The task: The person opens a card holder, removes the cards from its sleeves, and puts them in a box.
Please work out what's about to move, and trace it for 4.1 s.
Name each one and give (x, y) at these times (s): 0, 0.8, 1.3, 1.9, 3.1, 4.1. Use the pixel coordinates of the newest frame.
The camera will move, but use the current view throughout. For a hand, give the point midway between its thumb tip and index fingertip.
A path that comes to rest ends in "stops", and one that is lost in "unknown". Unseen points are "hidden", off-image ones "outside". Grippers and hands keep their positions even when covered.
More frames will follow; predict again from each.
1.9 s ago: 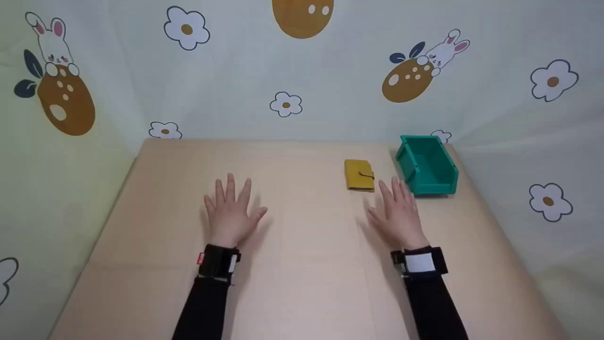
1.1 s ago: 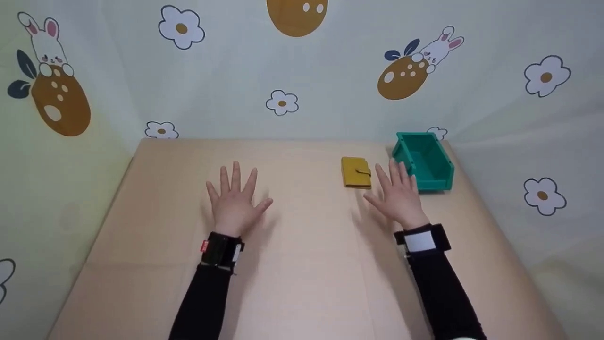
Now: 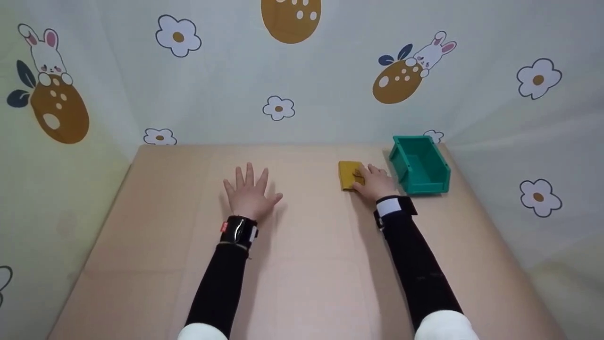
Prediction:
yellow card holder: (352, 176) (336, 191) (309, 210) (308, 212) (308, 212) (314, 212)
right hand: (352, 178) (339, 190) (312, 210) (309, 212) (317, 207) (336, 205)

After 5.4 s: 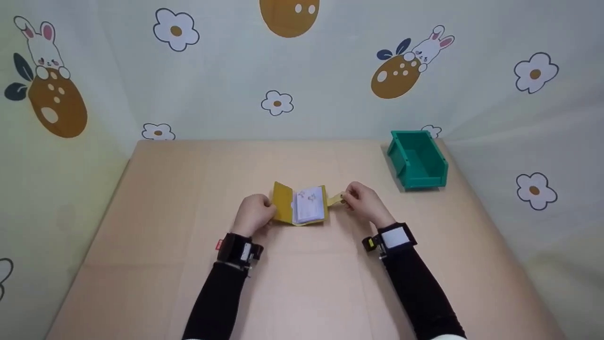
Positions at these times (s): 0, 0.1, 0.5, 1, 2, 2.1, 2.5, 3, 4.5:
left hand: (268, 214) (266, 216) (263, 222) (264, 220) (266, 218) (267, 218) (280, 217) (294, 213) (290, 210)
right hand: (341, 199) (343, 202) (345, 207) (345, 207) (316, 215) stops

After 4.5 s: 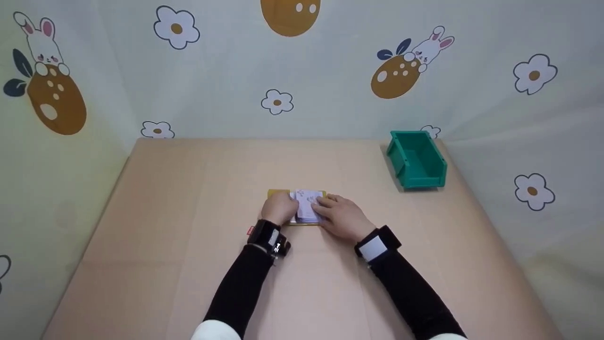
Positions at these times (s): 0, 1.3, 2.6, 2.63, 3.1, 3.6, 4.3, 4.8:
white illustrated card: (308, 205) (295, 190) (326, 185) (331, 185) (402, 167) (427, 169) (416, 160) hidden
left hand: (289, 209) (278, 196) (282, 184) (280, 184) (268, 191) unknown
right hand: (312, 217) (315, 200) (334, 191) (339, 190) (409, 173) (434, 172) (425, 160) (397, 156)

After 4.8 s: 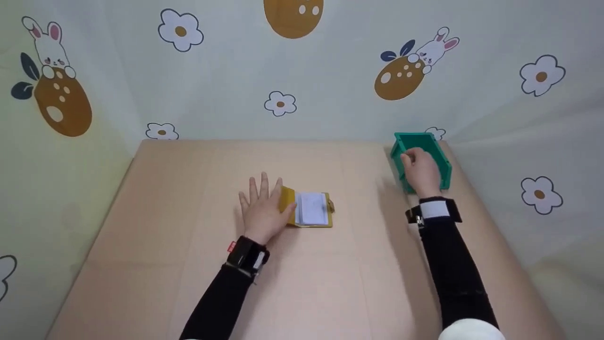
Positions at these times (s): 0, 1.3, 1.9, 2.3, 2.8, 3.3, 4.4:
left hand: (283, 193) (297, 223) (297, 224) (298, 224) (301, 224) (307, 218) (269, 216)
right hand: (400, 158) (319, 215) (323, 211) (319, 214) (315, 216) stops

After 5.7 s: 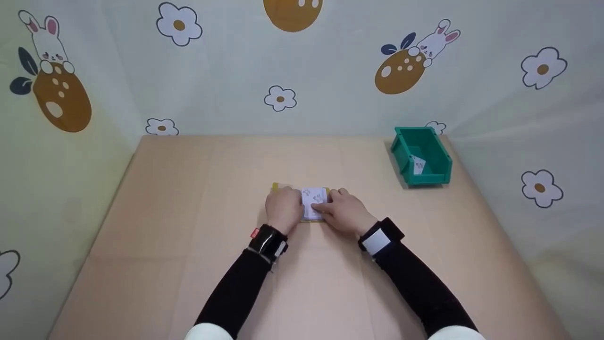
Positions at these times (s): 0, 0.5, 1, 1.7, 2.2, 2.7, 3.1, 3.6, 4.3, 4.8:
white illustrated card: (314, 202) (314, 202) (313, 203) (313, 203) (311, 203) (310, 203) (294, 203) (292, 194) (299, 178) (309, 178)
left hand: (292, 208) (294, 214) (296, 213) (295, 211) (293, 212) (294, 212) (279, 215) (275, 204) (282, 189) (293, 190)
right hand: (313, 213) (314, 213) (314, 214) (313, 215) (313, 214) (313, 215) (313, 214) (314, 214) (323, 195) (319, 186)

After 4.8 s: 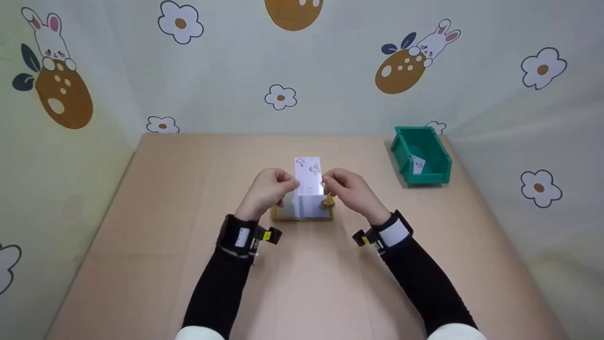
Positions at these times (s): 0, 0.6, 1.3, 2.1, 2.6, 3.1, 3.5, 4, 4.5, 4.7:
white illustrated card: (309, 176) (317, 176) (371, 164) (403, 166) (419, 167) stops
left hand: (293, 188) (300, 189) (279, 182) (272, 190) (274, 191) (278, 190) unknown
right hand: (318, 185) (323, 183) (376, 169) unknown

